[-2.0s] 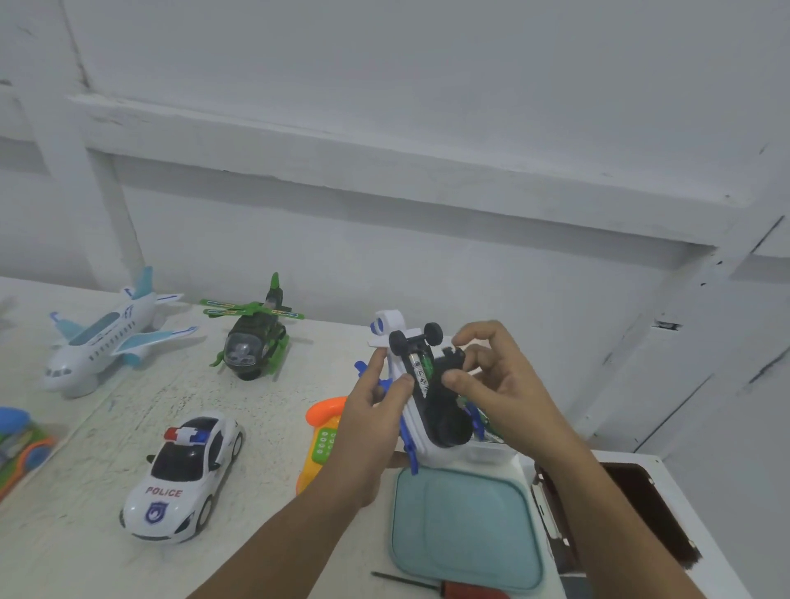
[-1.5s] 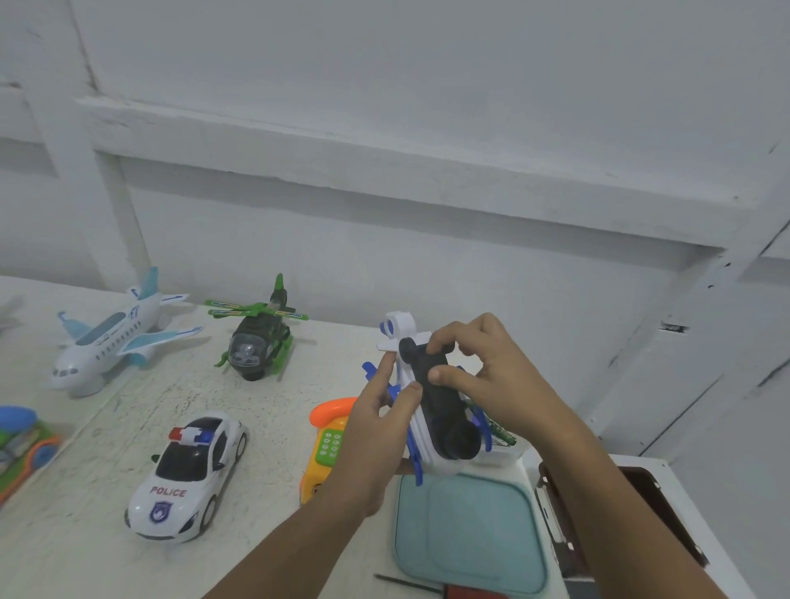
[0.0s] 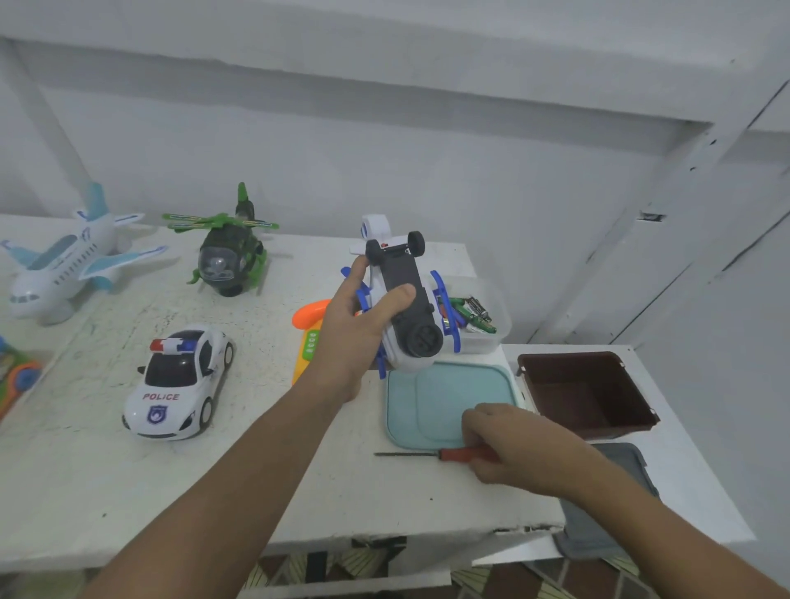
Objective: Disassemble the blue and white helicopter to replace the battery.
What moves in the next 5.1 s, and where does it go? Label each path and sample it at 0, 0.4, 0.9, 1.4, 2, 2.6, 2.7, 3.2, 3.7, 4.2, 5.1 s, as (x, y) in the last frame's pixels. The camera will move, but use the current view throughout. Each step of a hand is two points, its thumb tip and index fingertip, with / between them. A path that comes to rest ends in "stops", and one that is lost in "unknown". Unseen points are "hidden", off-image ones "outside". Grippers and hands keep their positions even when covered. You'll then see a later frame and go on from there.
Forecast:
blue and white toy helicopter: (404, 303) (403, 308) (409, 313) (410, 312) (409, 309) (411, 305) (409, 304) (393, 292) (380, 279) (382, 271) (346, 201)
red-handled screwdriver: (444, 455) (534, 293) (490, 233) (479, 230) (467, 218) (452, 201) (451, 204) (506, 193) (456, 312) stops
left hand: (410, 288)/(371, 251) (410, 292)/(372, 253) (416, 297)/(370, 258) (422, 293)/(372, 256) (422, 293)/(373, 253) (416, 290)/(372, 249) (419, 287)/(371, 248) (398, 282)/(362, 247) (385, 263)/(351, 231) (382, 248)/(355, 222) (306, 220)/(315, 192)
right hand: (469, 455)/(476, 442) (555, 281)/(550, 271) (519, 219)/(516, 207) (507, 216)/(499, 207) (476, 194)/(498, 190) (465, 207)/(464, 168) (448, 203)/(481, 191) (534, 175)/(524, 220) (463, 314)/(465, 313) (462, 257)/(457, 261) (344, 219)/(381, 190)

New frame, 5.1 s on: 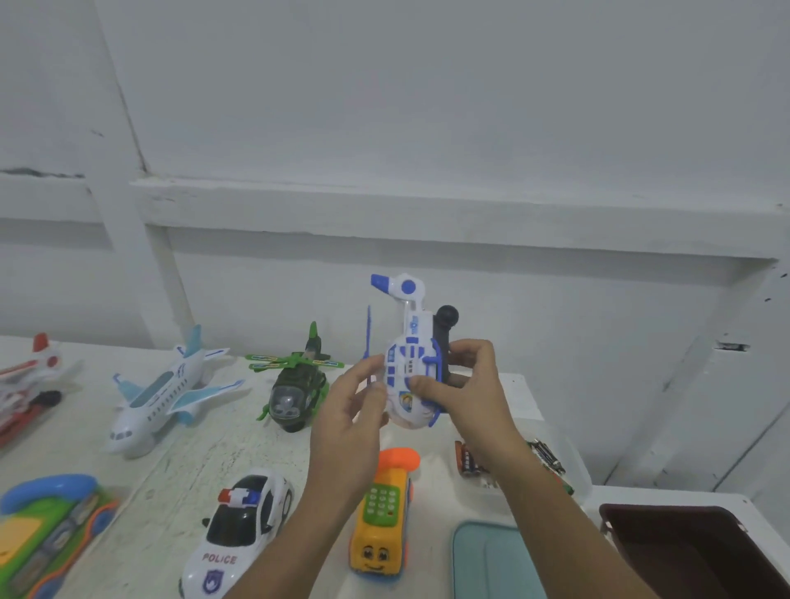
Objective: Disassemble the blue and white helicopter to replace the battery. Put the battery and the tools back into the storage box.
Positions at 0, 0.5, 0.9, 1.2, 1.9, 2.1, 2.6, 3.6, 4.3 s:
blue and white toy helicopter: (413, 362) (397, 355) (394, 359) (399, 374) (399, 385) stops
teal container lid: (500, 563) (500, 563) (500, 563) (500, 563) (500, 563) (500, 563) outside (586, 440) (555, 457)
left hand: (376, 381)/(386, 357) (393, 365)/(372, 344) (394, 372)/(382, 348) (409, 392)/(387, 366) (400, 392)/(370, 371) (381, 392)/(347, 372) (487, 556)/(481, 525) (479, 413)/(470, 407) (465, 465)/(459, 437)
right hand: (411, 378)/(444, 349) (412, 362)/(406, 338) (407, 347)/(396, 346) (414, 369)/(399, 358) (416, 366)/(425, 355) (433, 360)/(440, 347) (537, 497)/(539, 504) (628, 419)/(634, 433) (579, 464)/(584, 451)

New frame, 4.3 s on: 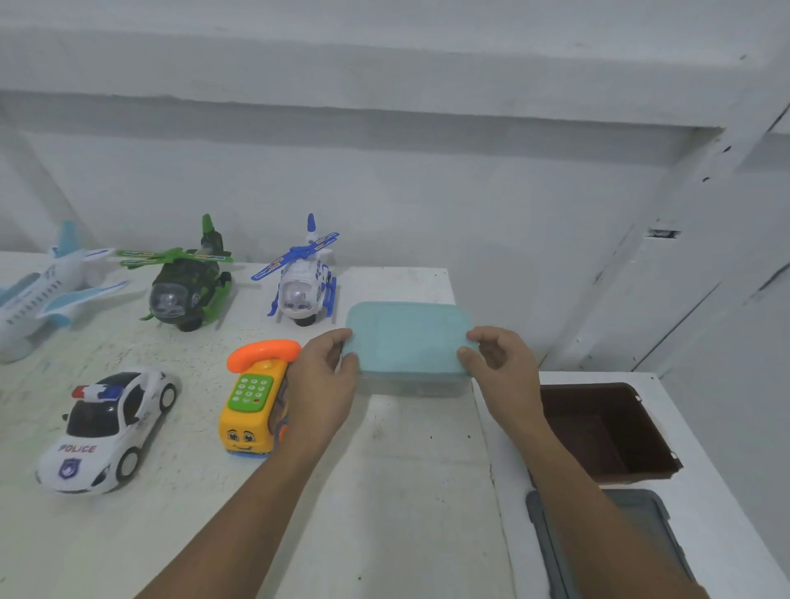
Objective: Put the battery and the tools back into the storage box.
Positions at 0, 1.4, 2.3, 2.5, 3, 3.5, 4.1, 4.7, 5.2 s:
teal container lid: (410, 338) (421, 351) (419, 354) (420, 355) (415, 356) (501, 380) (619, 379) (578, 434) (575, 434)
clear plastic container of batteries: (411, 382) (419, 400) (419, 408) (420, 403) (419, 390) (482, 413) hidden hidden hidden
left hand: (347, 354)/(346, 327) (354, 320)/(361, 317) (354, 323)/(362, 336) (355, 323)/(361, 334) (372, 357)/(361, 348) (454, 391)/(452, 376) (598, 379)/(583, 368) (565, 431)/(548, 426) (580, 432)/(564, 419)
right hand: (465, 349)/(469, 336) (478, 319)/(469, 316) (463, 311)/(462, 330) (463, 311)/(462, 331) (470, 344)/(462, 346) (554, 378)/(542, 368) (654, 379)/(648, 370) (613, 429)/(605, 423) (636, 420)/(633, 408)

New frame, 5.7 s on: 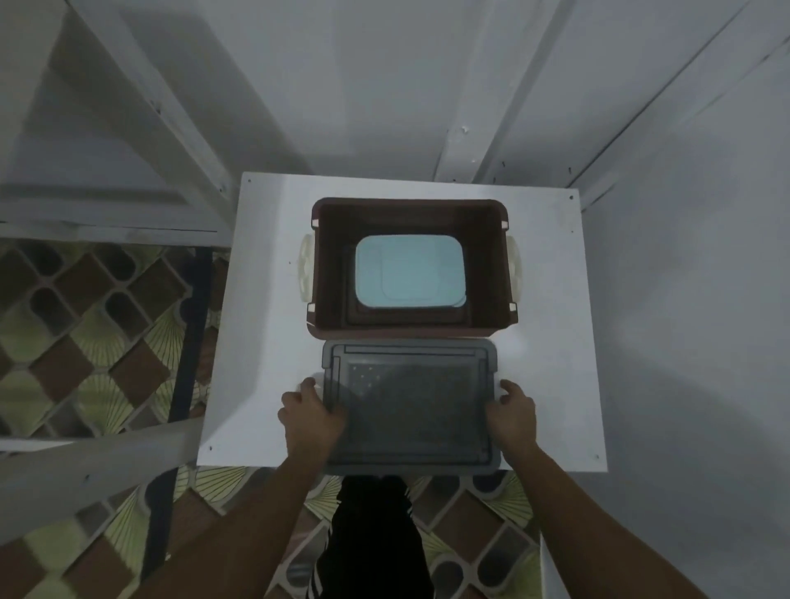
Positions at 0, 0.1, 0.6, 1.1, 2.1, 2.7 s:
gray storage box lid: (411, 406) (410, 406) (410, 385) (413, 272) (416, 280) (411, 279)
left hand: (340, 402)/(311, 381) (345, 402)/(321, 384) (314, 393)/(289, 370) (319, 256)/(310, 239) (323, 268)/(313, 258) (337, 282)/(316, 251)
right hand: (490, 397)/(504, 381) (486, 401)/(495, 390) (500, 380)/(521, 378) (496, 253)/(515, 234) (499, 279)/(517, 262) (492, 282)/(504, 252)

